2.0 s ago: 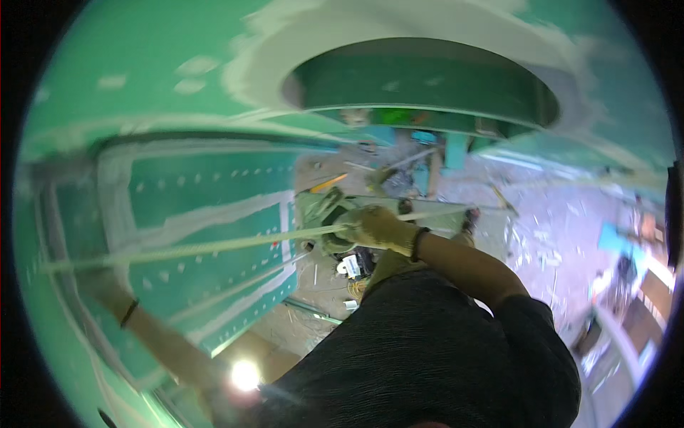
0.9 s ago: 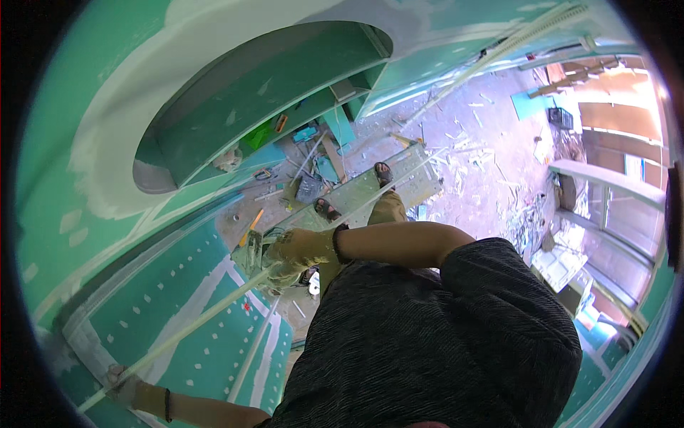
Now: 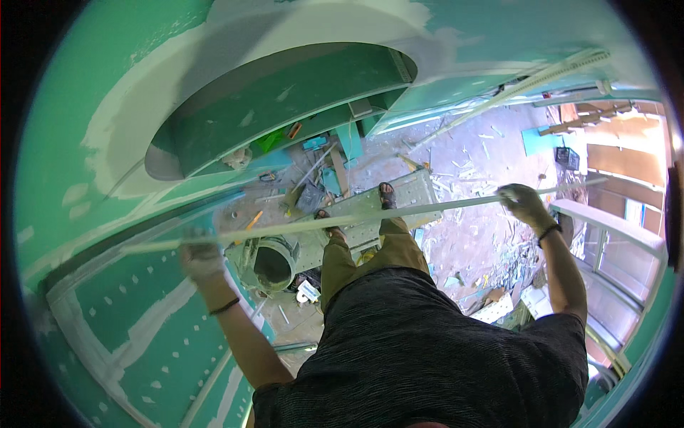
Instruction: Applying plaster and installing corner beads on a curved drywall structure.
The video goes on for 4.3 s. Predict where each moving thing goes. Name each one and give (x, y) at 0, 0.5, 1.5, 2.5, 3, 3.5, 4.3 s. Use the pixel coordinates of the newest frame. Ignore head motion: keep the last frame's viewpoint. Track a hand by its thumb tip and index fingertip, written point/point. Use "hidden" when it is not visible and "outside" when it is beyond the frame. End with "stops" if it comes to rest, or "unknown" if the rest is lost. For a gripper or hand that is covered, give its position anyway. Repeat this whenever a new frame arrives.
long white perforated corner bead: (369, 216) (411, 153) (372, 113) (404, 104) (413, 101) (412, 92) (404, 92)
left hand: (182, 242)/(188, 231) (280, 167)/(287, 160) (232, 153)/(238, 147) (379, 113)/(371, 95) (401, 103)/(393, 97) (405, 95)/(398, 91) (399, 96)/(390, 92)
right hand: (502, 200)/(500, 194) (565, 159)/(564, 153) (500, 101)/(500, 98) (479, 98)/(479, 95) (466, 94)/(467, 93) (468, 86)/(470, 89) (471, 82)/(472, 85)

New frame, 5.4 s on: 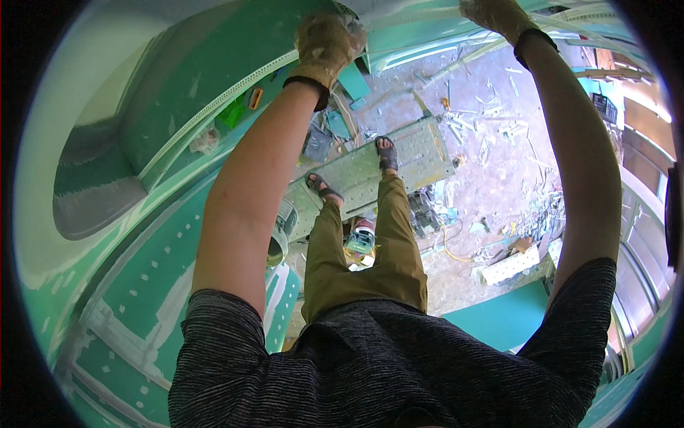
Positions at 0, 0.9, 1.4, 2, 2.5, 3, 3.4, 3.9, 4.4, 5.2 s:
long white perforated corner bead: (358, 24) (472, 111) (383, 248) (287, 281) (296, 289) (294, 280) (394, 215) (353, 219) (371, 214) (412, 218)
shorter white perforated corner bead piece: hidden hidden hidden hidden hidden hidden (203, 314) (189, 384) (180, 332) (242, 223)
left hand: (355, 31)/(345, 26) (443, 131)/(434, 132) (331, 279)/(317, 268) (246, 314)/(241, 299) (251, 311)/(254, 301) (249, 304)/(242, 295) (210, 315)/(203, 306) (152, 365)/(144, 345) (144, 403)/(137, 388) (210, 321)/(210, 311)
right hand: (467, 4)/(477, 10) (563, 85)/(560, 75) (504, 216)/(504, 197) (388, 225)/(400, 207) (390, 258)/(411, 234) (402, 245)/(394, 247) (416, 221)/(414, 212) (359, 230)/(378, 219) (379, 225)/(393, 216) (412, 241)/(418, 230)

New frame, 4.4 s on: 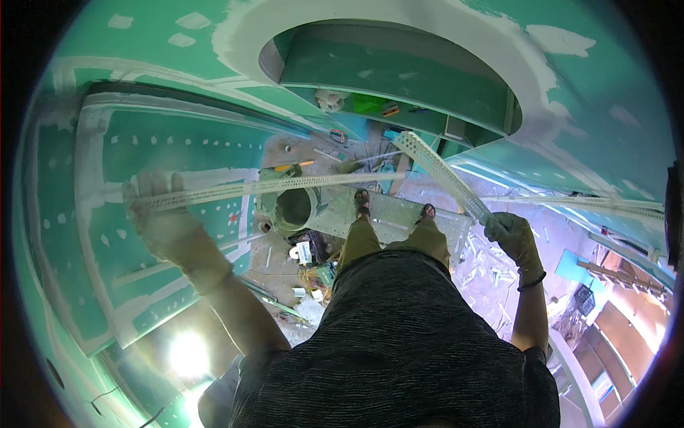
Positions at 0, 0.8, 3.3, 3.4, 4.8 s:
long white perforated corner bead: (483, 216) (489, 234) (265, 156) (258, 157) (177, 246)
shorter white perforated corner bead piece: (283, 184) (328, 174) hidden hidden hidden
left hand: (136, 201)/(136, 182) (220, 217)/(225, 210) (353, 180)/(333, 160) (350, 177)/(331, 157) (212, 263)/(210, 245)
right hand: (489, 220)/(487, 225) (486, 243)/(484, 245) (269, 159)/(274, 156) (261, 160)/(266, 157) (207, 134)/(210, 131)

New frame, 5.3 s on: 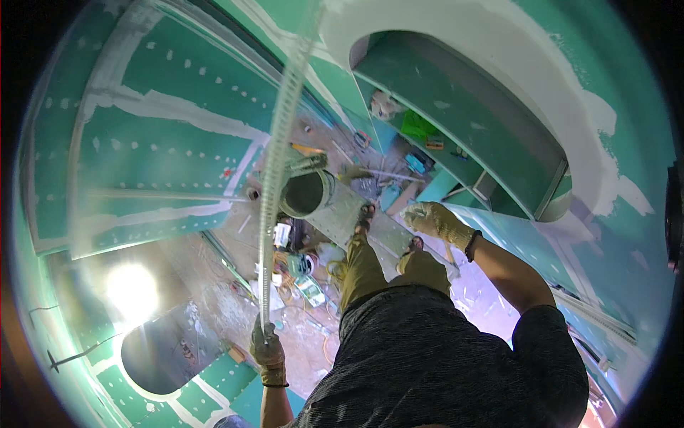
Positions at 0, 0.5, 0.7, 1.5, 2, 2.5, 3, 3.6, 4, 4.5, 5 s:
long white perforated corner bead: (265, 273) (297, 215) (309, 173) (313, 132) (314, 126) (313, 125) (312, 126) (313, 129) (313, 130) (310, 140) (321, 188)
left hand: (266, 326)/(260, 317) (287, 238)/(282, 231) (299, 193)/(296, 187) (306, 144)/(304, 141) (309, 138)/(306, 139) (308, 136)/(309, 139) (308, 134)/(309, 138) (309, 139)/(309, 142) (310, 140)/(309, 142) (305, 154)/(304, 152) (317, 198)/(319, 189)
right hand: (406, 215)/(405, 216) (398, 169)/(396, 180) (376, 122)/(374, 128) (352, 83)/(344, 88) (353, 80)/(345, 84) (353, 77)/(347, 81) (358, 73)/(351, 74) (357, 72)/(351, 72) (358, 73)/(351, 72) (357, 82)/(350, 83) (346, 145)/(344, 150)

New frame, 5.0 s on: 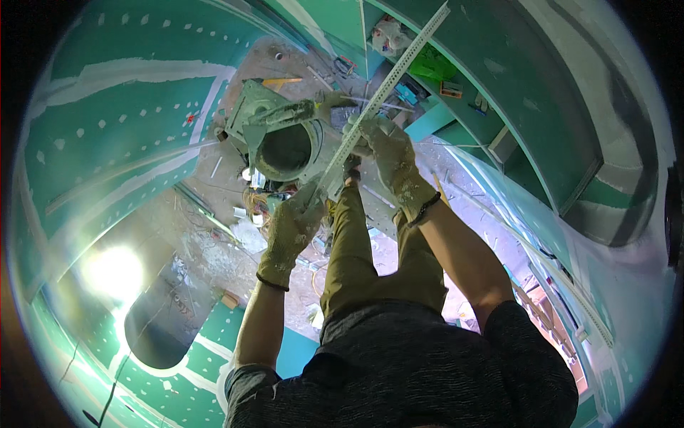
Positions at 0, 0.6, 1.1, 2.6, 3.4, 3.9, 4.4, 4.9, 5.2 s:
long white perforated corner bead: (326, 182) (335, 244) (314, 287) (287, 330) (328, 334) (334, 337) (333, 327) (331, 334) (328, 325)
left hand: (321, 200)/(321, 179) (333, 266)/(335, 232) (326, 311)/(330, 275) (323, 331)/(319, 302) (360, 313)/(351, 292) (363, 319)/(357, 292) (360, 311)/(350, 290) (363, 316)/(355, 290) (357, 310)/(349, 285)
right hand: (362, 116)/(355, 118) (395, 171)/(410, 136) (396, 211)/(404, 191) (425, 188)/(425, 180) (484, 223)/(484, 228) (483, 218)/(480, 220) (485, 226)/(481, 228) stops

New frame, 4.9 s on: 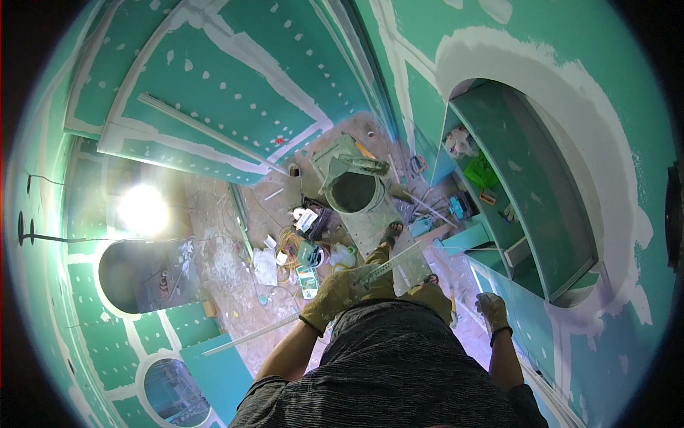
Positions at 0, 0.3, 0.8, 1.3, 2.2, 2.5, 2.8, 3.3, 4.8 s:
long white perforated corner bead: (333, 295) (331, 295) (331, 295) (328, 296) (323, 313) (323, 312) (333, 306) (310, 250) (297, 65)
left hand: (368, 288)/(371, 268) (363, 291)/(366, 271) (359, 289)/(365, 271) (363, 292)/(365, 274) (359, 298)/(363, 275) (360, 299)/(364, 275) (362, 298)/(364, 282) (314, 261)/(320, 247) (278, 16)/(281, 9)
right hand: (481, 296)/(478, 298) (481, 296)/(477, 298) (480, 298)/(477, 300) (480, 300)/(477, 302) (489, 284)/(486, 291) (487, 288)/(484, 295) (486, 292)/(486, 301) (477, 305)/(475, 304) (473, 287)/(470, 290)

